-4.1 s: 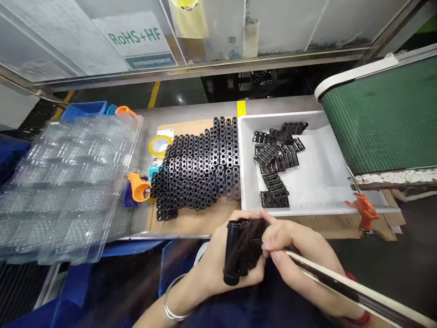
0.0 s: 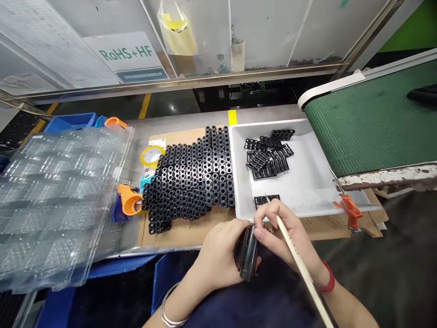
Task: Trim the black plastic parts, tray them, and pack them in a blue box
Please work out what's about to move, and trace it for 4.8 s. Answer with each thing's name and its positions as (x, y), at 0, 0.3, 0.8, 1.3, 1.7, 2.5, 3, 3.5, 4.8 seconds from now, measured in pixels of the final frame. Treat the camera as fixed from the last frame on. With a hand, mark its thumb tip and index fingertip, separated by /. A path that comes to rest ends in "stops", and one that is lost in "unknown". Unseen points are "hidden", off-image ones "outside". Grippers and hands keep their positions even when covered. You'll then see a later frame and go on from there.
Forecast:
cream utility knife: (300, 264) (298, 259) (292, 267) (331, 248) (316, 242) (308, 238) (328, 247) (323, 241) (342, 260)
black plastic tube holder: (247, 252) (245, 243) (232, 230) (233, 240) (239, 251) (240, 251) (242, 254) (243, 254) (247, 254)
left hand: (255, 256)/(253, 233) (262, 263)/(256, 228) (232, 227)/(246, 213) (232, 221)/(239, 222) (242, 222)/(249, 242) (242, 222)/(251, 240) (245, 224)/(252, 234) (241, 226)/(250, 236) (250, 230)/(259, 224)
right hand: (255, 230)/(275, 230) (258, 220)/(275, 225) (256, 246)/(282, 249) (291, 229)/(265, 237) (266, 234)/(269, 239) (268, 240)/(270, 244) (270, 232)/(274, 238) (272, 232)/(275, 237) (276, 239)/(280, 248)

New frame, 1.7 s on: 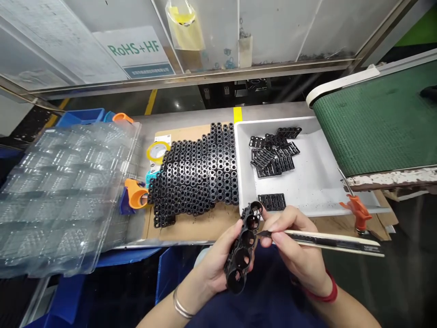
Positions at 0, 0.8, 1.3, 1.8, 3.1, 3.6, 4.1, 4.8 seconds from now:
cream utility knife: (324, 241) (316, 236) (338, 246) (332, 239) (352, 260) (326, 229) (306, 212) (337, 270)
black plastic tube holder: (243, 247) (244, 247) (246, 248) (247, 249) (252, 248) (248, 246) (245, 245) (242, 244)
left hand: (247, 219)/(253, 238) (246, 219)/(255, 237) (250, 220)/(256, 231) (246, 222)/(254, 232) (255, 226)/(264, 221) (250, 222)/(260, 251) unknown
right hand: (272, 231)/(275, 236) (274, 237)/(276, 241) (275, 229)/(280, 235) (278, 229)/(281, 234) (282, 236)/(287, 245) (284, 240)/(285, 246) (269, 215)/(274, 219) (263, 243)/(265, 246)

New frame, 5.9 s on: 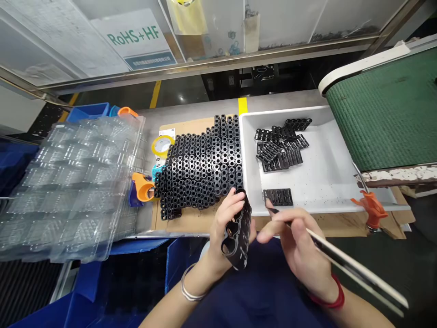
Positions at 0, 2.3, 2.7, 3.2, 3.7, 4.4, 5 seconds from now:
cream utility knife: (336, 256) (351, 140) (286, 272) (305, 308) (349, 288) (319, 252) (328, 236)
black plastic tube holder: (237, 229) (209, 129) stops
black plastic tube holder: hidden (304, 116) (223, 254) (246, 264) (242, 265) (241, 263) (240, 247)
left hand: (252, 224)/(244, 205) (220, 232)/(212, 187) (245, 253)/(246, 216) (258, 258)/(253, 228) (256, 264)/(253, 236) (254, 258)/(251, 234) (253, 248)/(248, 222)
right hand: (288, 220)/(270, 222) (323, 115)/(329, 109) (236, 235)/(244, 223) (249, 243)/(274, 237) (276, 252)/(272, 250) (260, 239)/(264, 243) (275, 221)/(276, 222)

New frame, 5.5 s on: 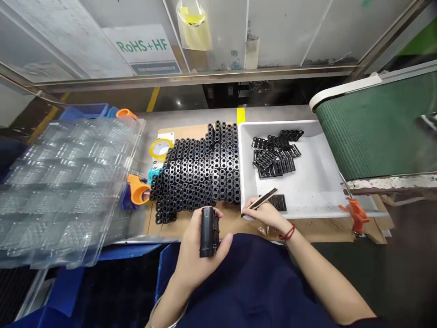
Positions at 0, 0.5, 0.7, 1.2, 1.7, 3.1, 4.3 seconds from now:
cream utility knife: (260, 201) (268, 206) (272, 208) (301, 216) (297, 227) (315, 254) (316, 259)
black plastic tube holder: (209, 231) (210, 229) (210, 229) (231, 246) (238, 241) stops
left hand: (225, 230)/(218, 217) (227, 228)/(219, 214) (226, 227)/(219, 213) (249, 245)/(241, 220) (257, 251)/(247, 217) (225, 231)/(248, 219) (227, 233)/(247, 219)

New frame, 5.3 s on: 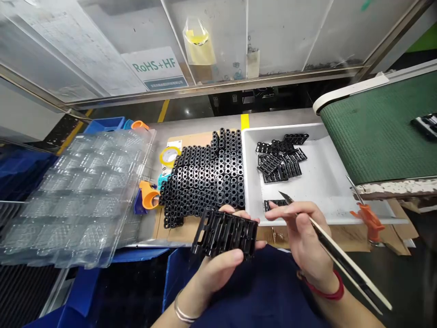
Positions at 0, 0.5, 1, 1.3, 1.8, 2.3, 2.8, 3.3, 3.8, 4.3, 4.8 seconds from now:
cream utility knife: (338, 255) (305, 261) (316, 261) (335, 246) (302, 226) (292, 228) (295, 228) (292, 227) (313, 270) (293, 284) (313, 279)
black plastic tube holder: (225, 235) (247, 231) (226, 234) (213, 217) (238, 234) (243, 239) (243, 240) (242, 238) (224, 227) (225, 229) (225, 232)
left hand: (244, 250)/(243, 210) (240, 232)/(245, 207) unknown
right hand: (301, 213)/(288, 214) (261, 224)/(274, 226) (273, 221)/(280, 223) (296, 211)/(288, 206) (275, 225)/(281, 237) (266, 222)/(270, 241) (266, 224)/(272, 246) (266, 224)/(270, 244) (275, 251)/(264, 245) (264, 262)/(252, 254) (263, 251)/(254, 253)

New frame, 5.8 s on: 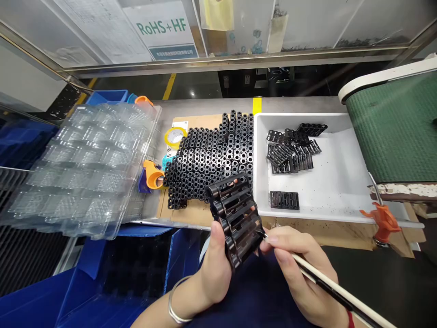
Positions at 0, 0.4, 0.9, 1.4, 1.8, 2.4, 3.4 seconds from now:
cream utility knife: (328, 285) (326, 284) (339, 287) (332, 236) (319, 228) (336, 237) (378, 243)
black plastic tube holder: (236, 220) (236, 220) (236, 221) (249, 227) (250, 228) (242, 223) (211, 188)
left hand: (217, 221)/(269, 235) (218, 218)/(271, 239) (217, 218)/(267, 229) (230, 206)/(279, 226) (231, 208)/(278, 230) (222, 210)/(263, 210) (209, 180)/(207, 176)
right hand: (277, 254)/(270, 245) (278, 253)/(271, 245) (287, 253)/(278, 247) (293, 222)/(281, 236) (289, 221)/(281, 239) (304, 219)/(292, 231) (342, 213)/(326, 212)

